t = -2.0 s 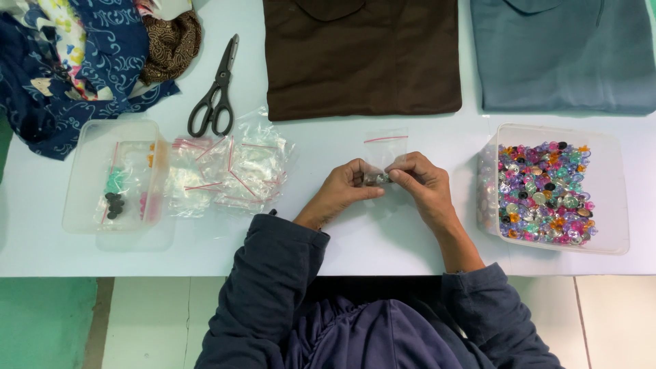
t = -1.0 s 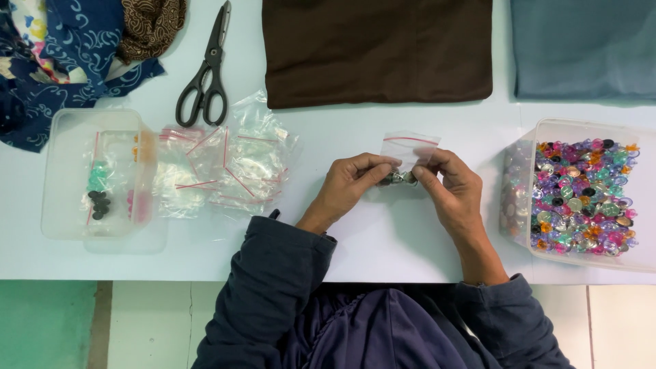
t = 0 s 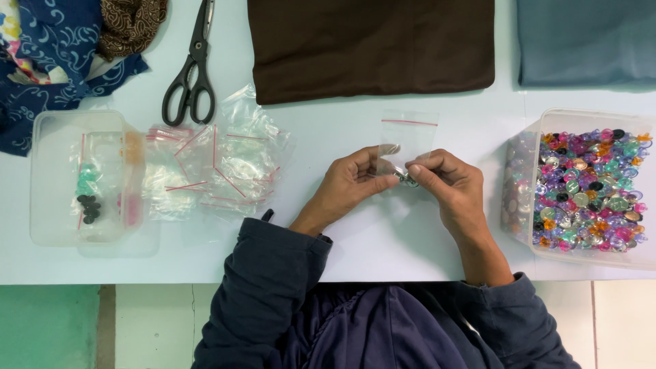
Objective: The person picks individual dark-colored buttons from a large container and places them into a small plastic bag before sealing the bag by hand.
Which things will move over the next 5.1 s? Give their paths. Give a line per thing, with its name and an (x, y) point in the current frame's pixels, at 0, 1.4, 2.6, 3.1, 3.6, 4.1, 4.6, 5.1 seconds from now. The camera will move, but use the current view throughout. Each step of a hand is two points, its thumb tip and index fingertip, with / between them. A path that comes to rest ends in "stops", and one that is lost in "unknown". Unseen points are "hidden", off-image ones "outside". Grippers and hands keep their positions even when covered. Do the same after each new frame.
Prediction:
small clear zip bag with dark buttons: (406, 152) (409, 156) (395, 145) (403, 160) (401, 160) (407, 163) (406, 169) (399, 164)
left hand: (399, 182)/(397, 156) (404, 187)/(399, 183) (388, 163)/(396, 155) (394, 173)/(396, 156) (396, 179)/(395, 154) (394, 172)/(397, 155) (397, 179)/(395, 172) (399, 176)/(397, 166)
right hand: (407, 169)/(407, 168) (408, 172)/(412, 177) (415, 163)/(415, 161) (407, 170)/(408, 166) (401, 169)/(404, 166) (394, 175)/(400, 171) (397, 174)/(404, 173) (401, 169)/(405, 168)

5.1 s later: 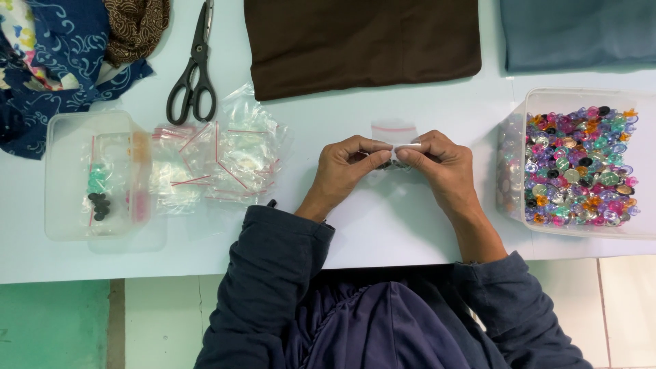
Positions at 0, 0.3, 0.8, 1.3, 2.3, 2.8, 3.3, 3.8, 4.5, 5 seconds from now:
small clear zip bag with dark buttons: (394, 147) (390, 149) (387, 139) (395, 148) (406, 145) (390, 130) (386, 127) (390, 143) (387, 140) (384, 139)
left hand: (393, 157)/(391, 148) (388, 151)/(387, 144) (386, 150)/(386, 143) (396, 165)/(396, 144) (395, 156)/(398, 149) (381, 144)/(386, 139) (380, 143)/(384, 137) (388, 148)/(392, 139) (401, 171)/(396, 139) (402, 170)/(396, 135)
right hand: (395, 152)/(400, 151) (402, 147)/(401, 149) (397, 154)/(398, 147) (399, 155)/(400, 151) (406, 145)/(404, 139) (403, 149)/(404, 145) (399, 150)/(399, 145) (400, 149)/(401, 143) (402, 149)/(403, 148) (397, 152)/(398, 150)

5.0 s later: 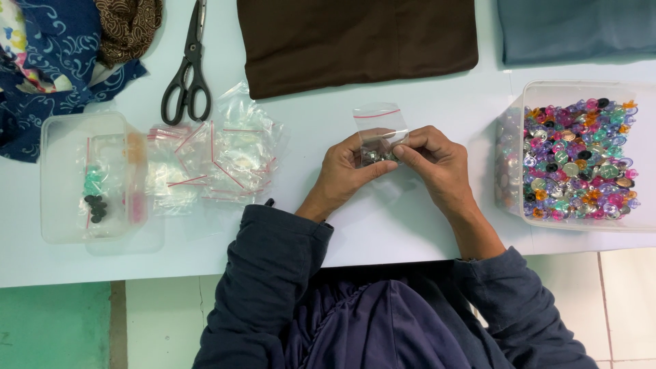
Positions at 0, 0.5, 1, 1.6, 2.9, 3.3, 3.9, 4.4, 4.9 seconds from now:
small clear zip bag with dark buttons: (380, 136) (384, 136) (385, 145) (390, 145) (386, 135) (387, 135) (389, 135) (393, 141) (398, 144)
left hand: (400, 167)/(393, 132) (394, 163)/(388, 138) (406, 172)/(397, 146) (405, 168)/(403, 146) (390, 149)/(389, 141) (389, 150)/(387, 143) (378, 148)/(380, 133) (387, 161)/(384, 139) (392, 163)/(390, 129)

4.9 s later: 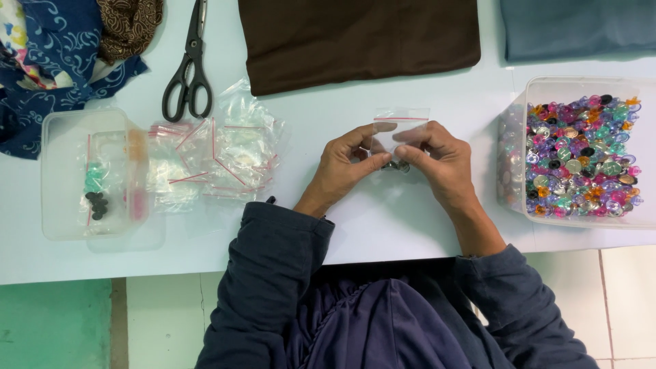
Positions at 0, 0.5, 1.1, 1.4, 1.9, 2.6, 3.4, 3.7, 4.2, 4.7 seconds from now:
small clear zip bag with dark buttons: (399, 140) (401, 146) (392, 147) (394, 147) (396, 148) (386, 137) (396, 134) (402, 143) (410, 148) (397, 154)
left hand: (393, 159)/(391, 125) (400, 171)/(396, 127) (393, 159)/(388, 124) (398, 160)/(390, 127) (399, 165)/(394, 124) (388, 153)/(377, 117) (381, 144)/(378, 120) (386, 152)/(385, 123) (396, 162)/(397, 131) (391, 150)/(392, 146)
right hand: (394, 150)/(398, 140) (405, 139)/(408, 135) (399, 142)/(400, 141) (391, 147)/(394, 139) (408, 132)/(405, 131) (391, 148)/(394, 148) (401, 142)/(402, 139) (399, 142)/(402, 140) (407, 136)/(409, 143) (399, 144)/(397, 154)

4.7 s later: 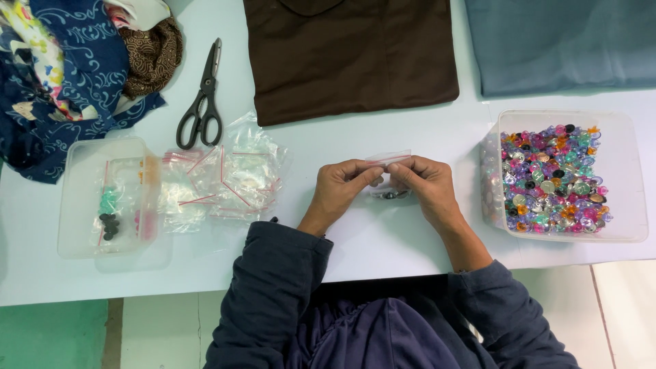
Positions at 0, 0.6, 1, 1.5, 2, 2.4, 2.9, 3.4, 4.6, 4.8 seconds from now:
right hand: (390, 166)/(389, 175) (398, 158)/(394, 167) (402, 157)/(397, 156) (400, 157)/(396, 155) (400, 159)/(399, 158) (400, 160)/(398, 160) (402, 161)/(400, 164) (400, 163)/(395, 156) (388, 169)/(390, 174) (402, 156)/(391, 170)

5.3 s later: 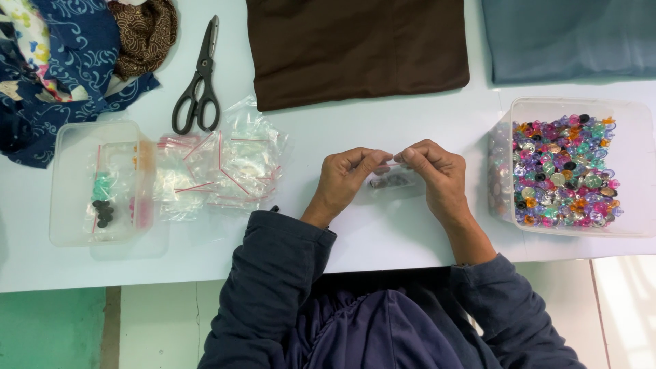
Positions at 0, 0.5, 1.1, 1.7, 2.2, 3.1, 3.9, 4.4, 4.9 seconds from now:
small clear zip bag with dark buttons: (393, 173) (393, 169) (394, 164) (392, 163) (390, 152) (392, 155) (386, 147) (386, 159) (405, 164)
left hand: (386, 152)/(394, 161) (382, 153)/(388, 153) (389, 164)/(385, 159) (382, 160)/(378, 157) (390, 165)/(388, 161) (385, 166)/(384, 153) (384, 167)/(380, 143) (382, 160)/(381, 149) (391, 179)/(393, 144)
right hand: (407, 149)/(399, 162) (406, 150)/(400, 152) (406, 147)/(395, 161) (380, 171)/(384, 170) (390, 163)/(392, 167) (386, 163)/(389, 167) (399, 152)/(396, 160) (397, 156)/(395, 159) (386, 169)/(389, 165)

